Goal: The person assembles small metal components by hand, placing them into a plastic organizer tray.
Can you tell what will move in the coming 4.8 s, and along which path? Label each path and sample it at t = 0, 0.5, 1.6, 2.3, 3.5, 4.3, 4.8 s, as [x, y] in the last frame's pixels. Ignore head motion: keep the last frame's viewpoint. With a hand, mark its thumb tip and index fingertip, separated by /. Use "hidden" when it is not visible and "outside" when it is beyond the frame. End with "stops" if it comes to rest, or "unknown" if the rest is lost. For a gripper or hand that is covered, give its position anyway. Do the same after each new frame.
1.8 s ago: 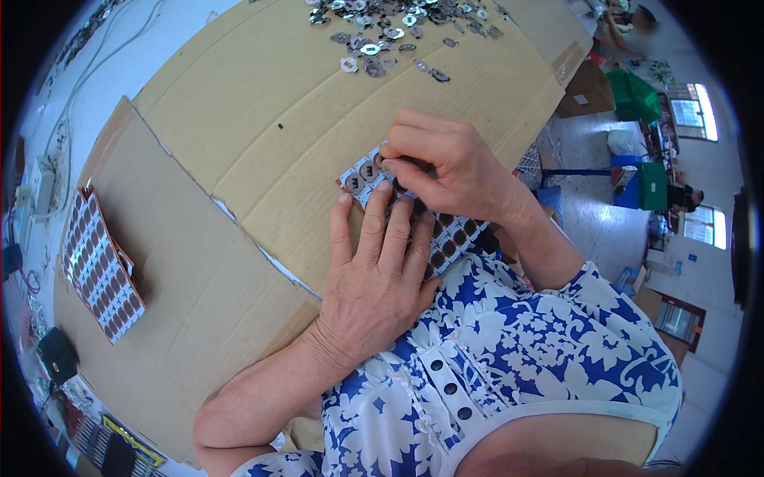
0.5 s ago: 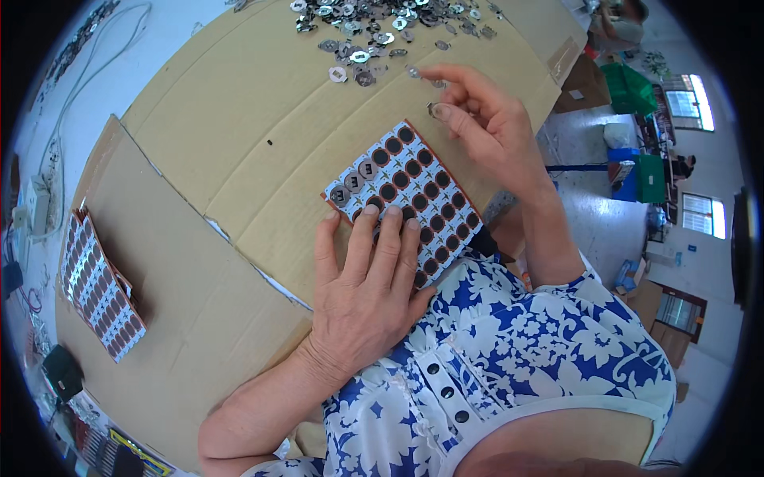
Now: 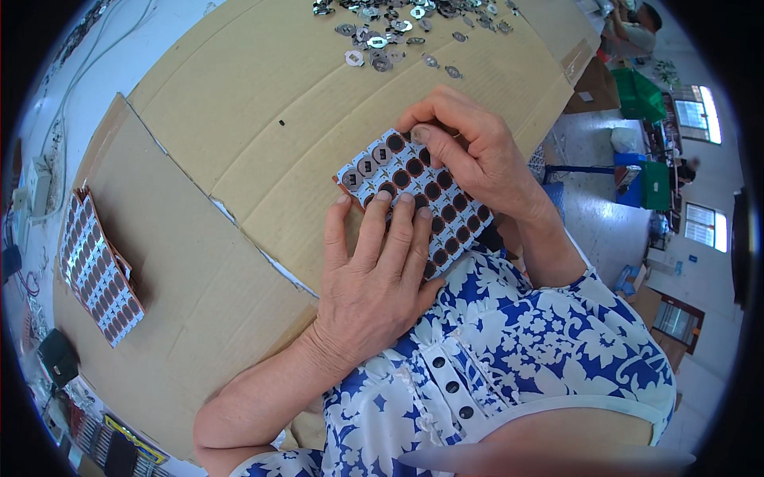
small oval metal plate: [417, 134] [395, 146] stops
small oval metal plate: [454, 72] [454, 72] [453, 72] [445, 91] [384, 116] stops
small oval metal plate: [430, 60] [430, 60] [430, 60] [430, 60] [431, 61] [416, 123] [417, 124]
right hand: [421, 134]/[411, 130] [402, 147]/[399, 140] [458, 85]/[454, 69] [449, 97]/[440, 87] [438, 82]/[428, 66] [421, 129]/[415, 120] [423, 131]/[422, 122]

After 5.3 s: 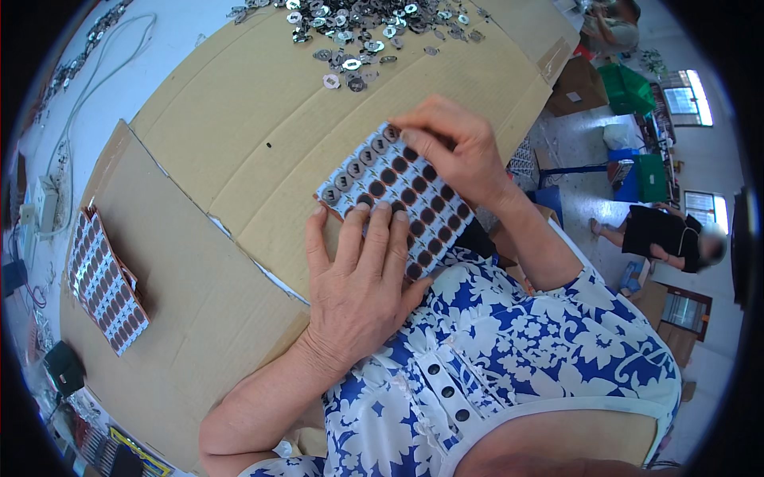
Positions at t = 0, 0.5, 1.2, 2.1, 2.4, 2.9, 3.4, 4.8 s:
blue sheet with dark round pads: [395, 202] [383, 190] stops
small oval metal plate: [392, 134] [374, 120] stops
small oval metal plate: hidden [396, 73] [430, 112] [345, 205] [343, 208] [342, 201] stops
small oval metal plate: hidden hidden [417, 118] [417, 118] [417, 118] [417, 118] [408, 118] [353, 189]
left hand: [419, 283]/[399, 215] [422, 283]/[392, 215] [406, 278]/[402, 235] [416, 293]/[425, 255] [419, 294]/[419, 255] stops
right hand: [406, 135]/[396, 117] [401, 82]/[395, 79] [439, 111]/[434, 99] [356, 199]/[349, 193] [359, 203]/[347, 197] [430, 122]/[420, 110] [412, 117]/[416, 110] [374, 182]/[364, 174]

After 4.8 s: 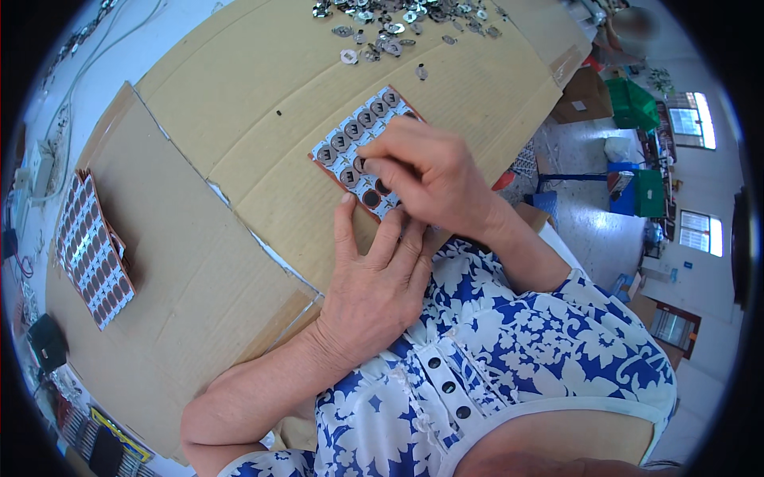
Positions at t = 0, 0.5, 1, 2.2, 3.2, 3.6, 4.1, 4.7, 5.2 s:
small oval metal plate: [421, 73] [440, 65] [438, 95] [376, 148] stops
small oval metal plate: hidden hidden hidden hidden [392, 73] [386, 134] [383, 132] [386, 136] [368, 144]
right hand: [383, 160]/[374, 150] [445, 71]/[439, 63] [440, 96]/[421, 88] [391, 154]/[382, 141] [397, 85]/[392, 78] [402, 134]/[396, 127] [392, 145]/[388, 133] [396, 142]/[398, 134] [437, 63]/[437, 52]

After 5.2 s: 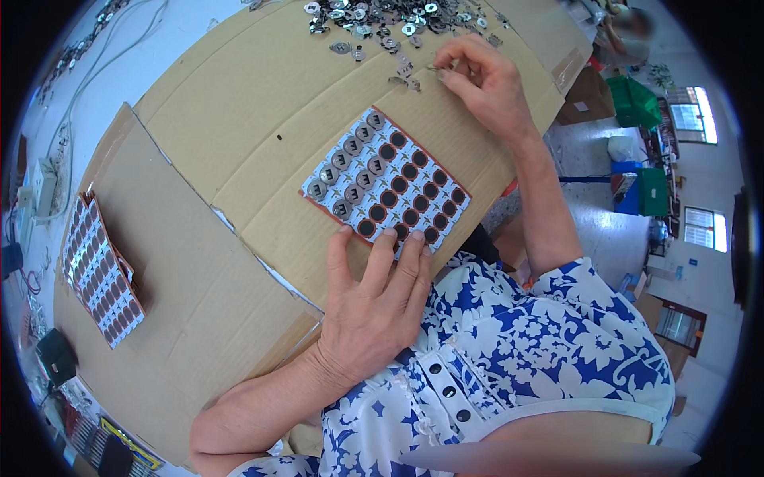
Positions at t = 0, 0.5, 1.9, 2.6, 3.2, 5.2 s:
small oval metal plate: [433, 68] [407, 82] [370, 163] [380, 153] stops
small oval metal plate: [398, 81] [398, 81] [398, 81] [397, 79] [390, 93] [390, 141]
right hand: [438, 76]/[438, 65] [416, 92]/[418, 81] [386, 155]/[378, 147] [403, 97]/[401, 88] [410, 90]/[404, 82] [398, 136]/[392, 128]

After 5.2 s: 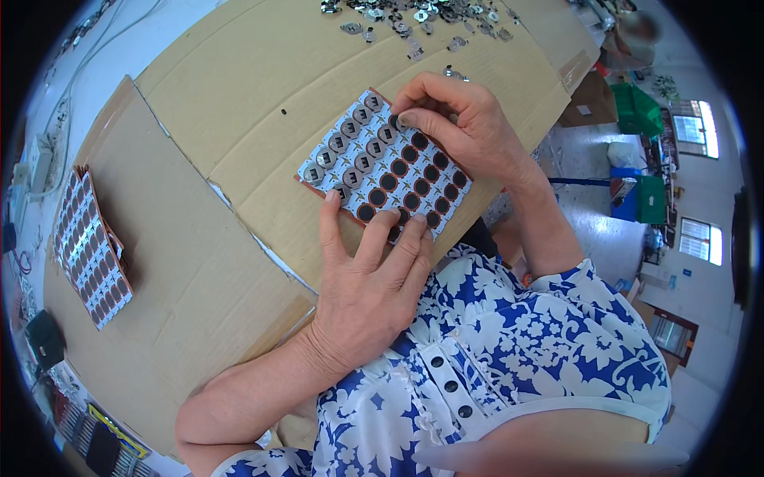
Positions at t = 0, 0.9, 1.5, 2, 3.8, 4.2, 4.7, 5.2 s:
blue sheet with dark round pads: [384, 168] [383, 175] [382, 175] [376, 160] [374, 147] stops
small oval metal plate: [399, 122] [404, 123] [400, 123] [395, 101] stops
small oval metal plate: [463, 80] [463, 80] [463, 80] hidden [430, 131] [388, 155] [356, 180] [353, 180]
left hand: [405, 272]/[421, 237] [402, 278]/[417, 238] [400, 278]/[417, 236] [390, 252]/[414, 219] [401, 269]/[405, 224] [418, 278]/[414, 227] [415, 282]/[408, 238] [418, 282]/[413, 246]
right hand: [406, 118]/[400, 110] [402, 133]/[402, 126] [399, 129]/[396, 120] [443, 97]/[443, 84] [435, 131]/[424, 123] [391, 154]/[372, 150] [363, 184]/[360, 175] [367, 178]/[355, 169]

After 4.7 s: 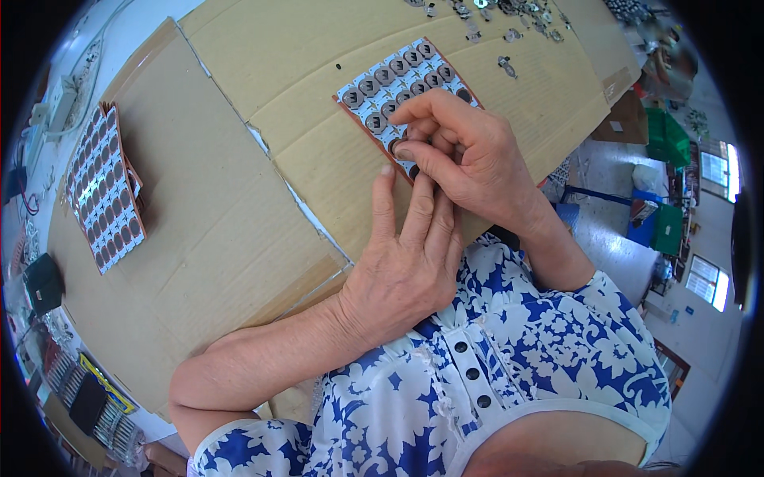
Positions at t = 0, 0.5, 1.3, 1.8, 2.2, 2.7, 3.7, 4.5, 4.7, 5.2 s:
blue sheet with dark round pads: [418, 117] [420, 117] [421, 118] [422, 118] [424, 118] [410, 117] [399, 124] stops
small oval metal plate: [400, 148] [399, 147] [386, 155] stops
small oval metal plate: [504, 62] [504, 62] [504, 62] [505, 67] [506, 60] [480, 152] [459, 188] [451, 158] [434, 135] [403, 143]
small oval metal plate: [510, 69] [510, 69] [510, 69] [507, 73] [506, 68] [480, 158] [439, 189] [392, 213] [414, 210] hidden
left hand: [442, 260]/[442, 215] [446, 261]/[446, 223] [427, 268]/[446, 205] unknown
right hand: [408, 152]/[406, 142] [412, 147]/[402, 135] [514, 98]/[516, 92] [506, 63]/[511, 59] [516, 67]/[513, 58] [483, 148]/[462, 148] [457, 186]/[444, 177] [448, 159]/[440, 140] [432, 137]/[424, 116] [416, 143]/[412, 133]

